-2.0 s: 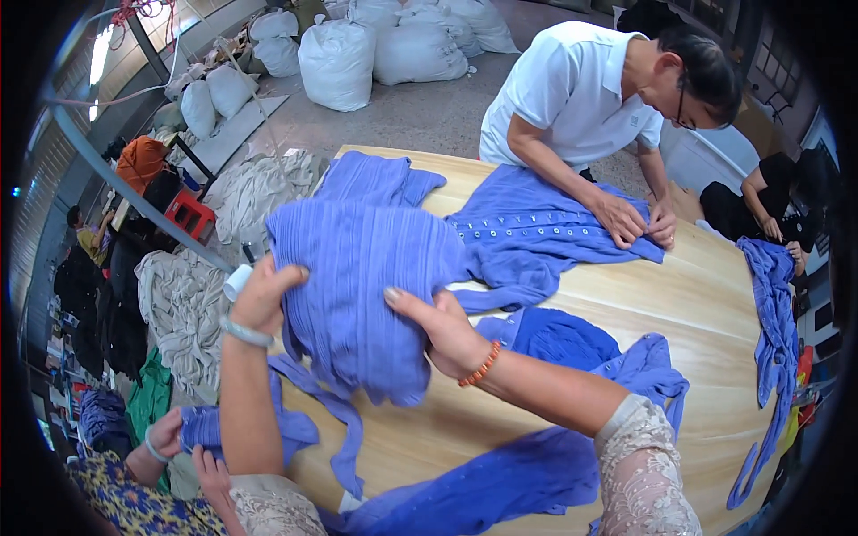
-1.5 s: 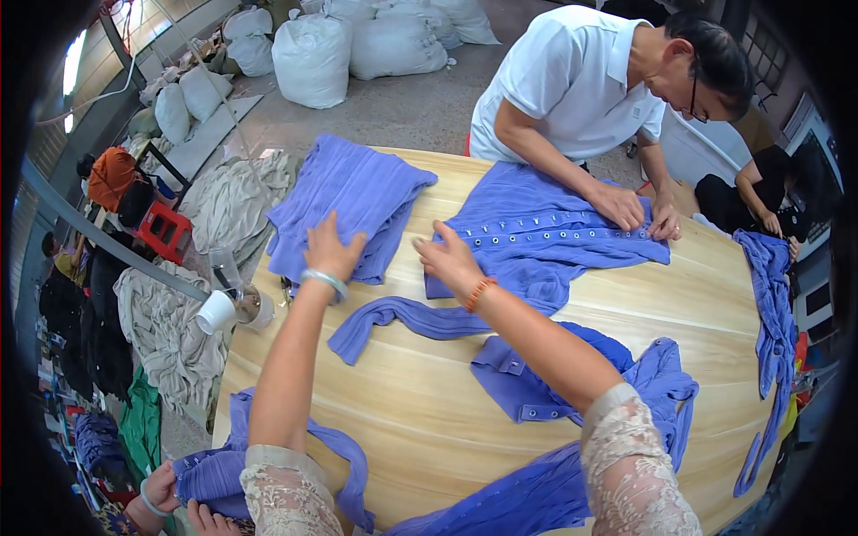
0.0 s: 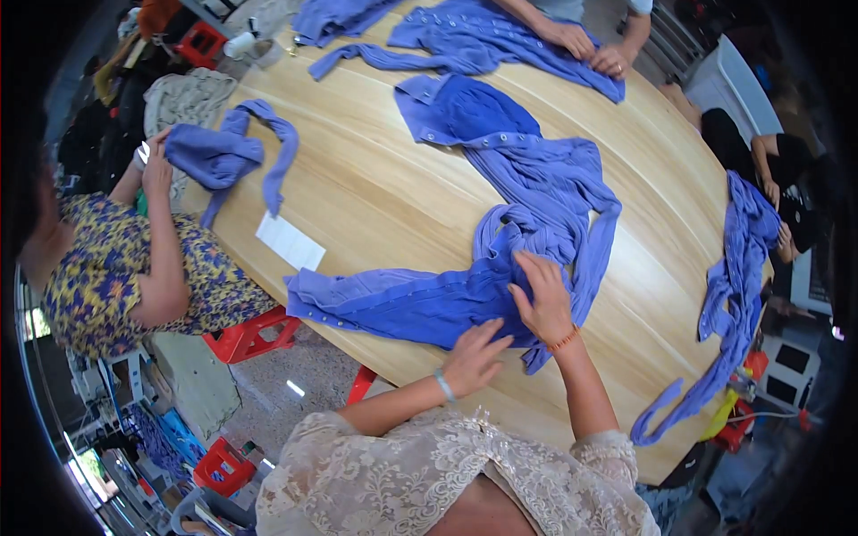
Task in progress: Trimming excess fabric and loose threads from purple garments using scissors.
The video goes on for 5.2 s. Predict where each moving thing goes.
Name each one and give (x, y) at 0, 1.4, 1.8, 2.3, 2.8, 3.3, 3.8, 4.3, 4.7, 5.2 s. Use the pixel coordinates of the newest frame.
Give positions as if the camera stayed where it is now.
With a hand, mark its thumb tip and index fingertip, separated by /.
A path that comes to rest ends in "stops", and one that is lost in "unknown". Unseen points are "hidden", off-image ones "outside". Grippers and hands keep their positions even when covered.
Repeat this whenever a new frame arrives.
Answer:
purple ribbed cardigan: (436, 303) (471, 309) (470, 308) (479, 314) (511, 294) stops
left hand: (500, 370)/(510, 338) (357, 289)/(359, 285) (353, 289)/(355, 286) (347, 290)/(354, 283) (495, 371)/(533, 359) (499, 351)/(536, 323) unknown
right hand: (516, 285)/(519, 255) (581, 367)/(578, 359) (585, 370)/(583, 362) (587, 378)/(587, 373) (598, 465)/(608, 464) (482, 410)/(481, 409) (496, 379)/(499, 375) (511, 323)/(509, 320) (532, 400)/(532, 391) (496, 480)/(498, 474)

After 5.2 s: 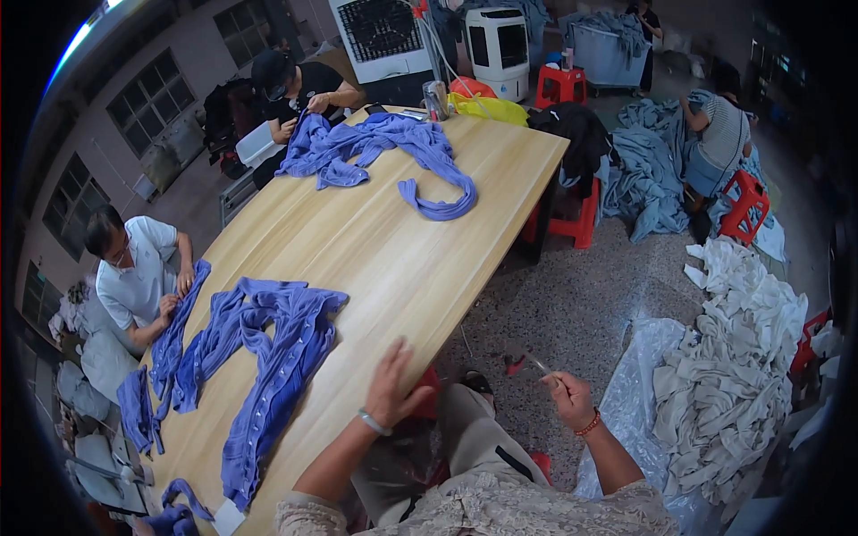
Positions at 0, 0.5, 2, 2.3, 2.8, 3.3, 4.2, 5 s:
red air blow gun with hose: (526, 362) (511, 411) (346, 436) (328, 417) (329, 414) (310, 404) (297, 426) (292, 423)
left hand: (427, 390)/(410, 347) (531, 401)/(533, 393) (357, 442)/(348, 431) (329, 426)/(316, 416) (318, 424)/(303, 415) (310, 449)/(276, 433) (299, 466)/(268, 451) (296, 459)/(263, 438)
right hand: (551, 383)/(544, 382) (677, 417)/(650, 414) (373, 430)/(339, 415) (338, 417)/(314, 406) (350, 415)/(345, 411) (318, 401)/(313, 395) (307, 430)/(302, 417) (302, 428)/(303, 413)

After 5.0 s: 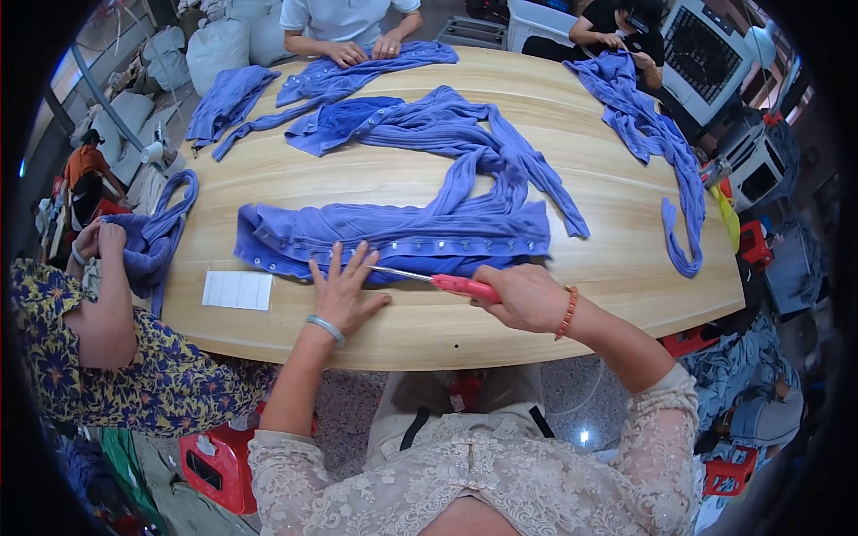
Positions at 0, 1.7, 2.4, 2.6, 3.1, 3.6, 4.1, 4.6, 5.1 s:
purple ribbed cardigan: (395, 239) (394, 247) (405, 249) (408, 248) stops
red air blow gun with hose: (463, 287) (514, 291) (579, 331) (577, 335) (571, 339) (499, 404) (503, 391) (525, 417) (533, 415)
purple ribbed cardigan: (610, 76) (610, 76) (610, 76) (610, 76) (610, 76) (610, 76) (610, 76) (544, 104) (591, 79)
left hand: (387, 300)/(374, 252) (464, 306)/(457, 264) (488, 312)/(495, 277) (497, 313)/(504, 276) (503, 315)/(507, 280) (475, 298)/(484, 272) (482, 242)/(483, 217) (511, 146)/(498, 130) (593, 53)/(588, 49)
right hand: (476, 304)/(482, 288) (523, 310)/(533, 297) (583, 347)/(593, 338) (583, 349)/(591, 340) (576, 355)/(586, 350) (513, 416)/(513, 402) (514, 403)/(518, 392) (529, 420)/(531, 413) (535, 421)/(539, 405)

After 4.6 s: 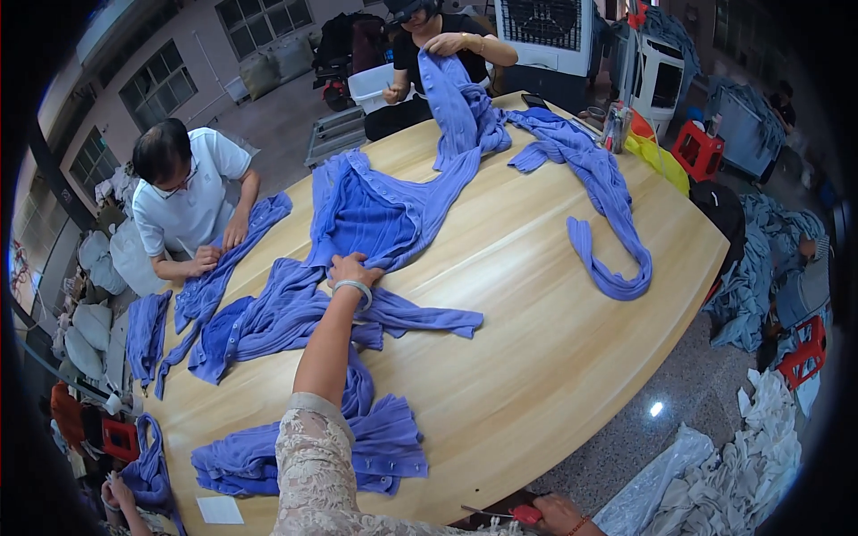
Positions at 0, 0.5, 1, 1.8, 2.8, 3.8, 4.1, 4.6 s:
purple ribbed cardigan: (315, 453) (315, 453) (315, 453) (300, 446) (243, 343) stops
red air blow gun with hose: (526, 515) (531, 512) (487, 503) (479, 393) (350, 411) (527, 499) (582, 456) (496, 405)
purple ribbed cardigan: (369, 217) (386, 161) (443, 380) (524, 469) outside (324, 510) outside (331, 484)
left hand: (376, 269)/(359, 257) (365, 132)/(360, 130) (202, 334)/(216, 270) (340, 472)/(304, 424) (419, 523)/(424, 487) (385, 436)/(379, 419) outside (281, 471)/(278, 454)
right hand: (531, 515)/(532, 508) (536, 516)/(534, 500) (504, 510)/(487, 487) (566, 507)/(547, 504) (455, 480)/(443, 458) (531, 508)/(525, 483) (561, 471)/(577, 473) (509, 421)/(514, 413)

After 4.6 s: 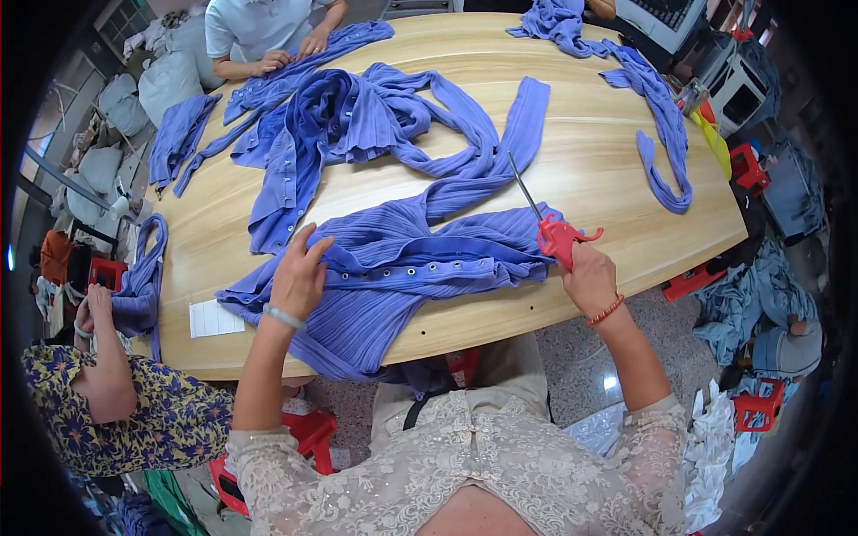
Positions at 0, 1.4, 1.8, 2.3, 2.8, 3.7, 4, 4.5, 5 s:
red air blow gun with hose: (556, 241) (494, 231) (492, 253) (551, 259) (558, 211) (582, 258) (496, 291) (368, 306) (365, 281)
purple ribbed cardigan: (389, 271) (370, 279) (375, 278) (400, 282) (390, 280) (386, 282) (373, 279) (376, 271) (371, 280)
left hand: (318, 263)/(326, 238) (231, 287)/(231, 279) (231, 292)/(234, 282) (243, 304)/(246, 294) (226, 292)/(227, 281) (293, 319)/(277, 301) (315, 315)/(281, 285) (317, 327)/(293, 295) (313, 330)/(288, 291)
right hand: (563, 260)/(569, 254) (491, 255)/(503, 240) (480, 290)/(504, 279) (538, 285)/(554, 281) (554, 230)/(563, 223) (589, 279)/(597, 273) (496, 292)/(486, 262) (375, 324)/(384, 300) (371, 299)/(385, 280)

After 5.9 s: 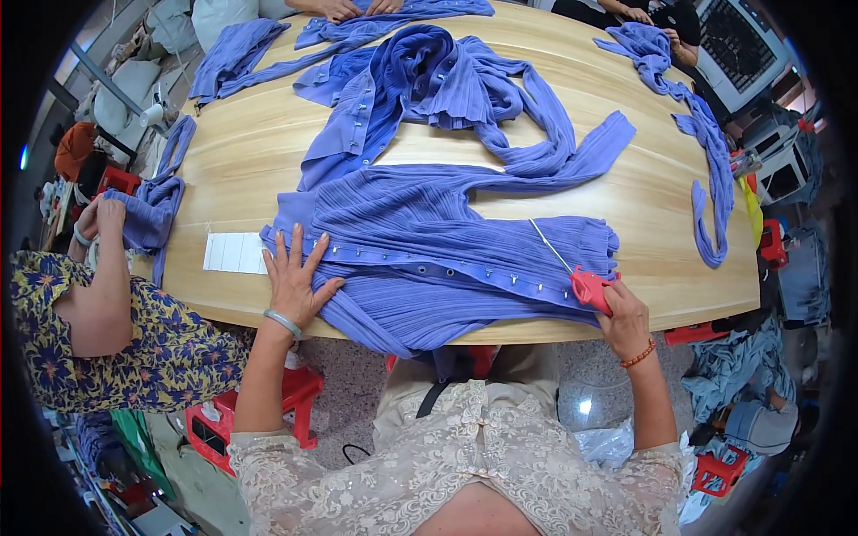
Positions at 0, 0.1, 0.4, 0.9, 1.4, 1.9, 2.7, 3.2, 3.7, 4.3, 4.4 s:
red air blow gun with hose: (590, 289) (595, 291) (611, 292) (552, 305) (472, 283) (542, 330) (541, 312) (575, 355) (571, 347) (607, 369) (607, 370)
left hand: (341, 283)/(326, 239) (340, 282)/(325, 238) (411, 308)/(403, 250) (431, 320)/(417, 272) (433, 328)/(422, 280) (424, 324)/(414, 277) (471, 332)/(472, 286) (469, 331)/(472, 280) (495, 344)/(508, 297) (521, 347)/(539, 298) (518, 347)/(540, 299)
right hand: (598, 313)/(604, 295) (600, 313)/(607, 295) (606, 313)/(625, 301) (563, 316)/(557, 297) (485, 297)/(490, 278) (549, 344)/(548, 324) (550, 331)/(562, 314) (580, 371)/(582, 349) (574, 368)/(584, 349) (605, 386)/(613, 369) (607, 387)/(615, 372)

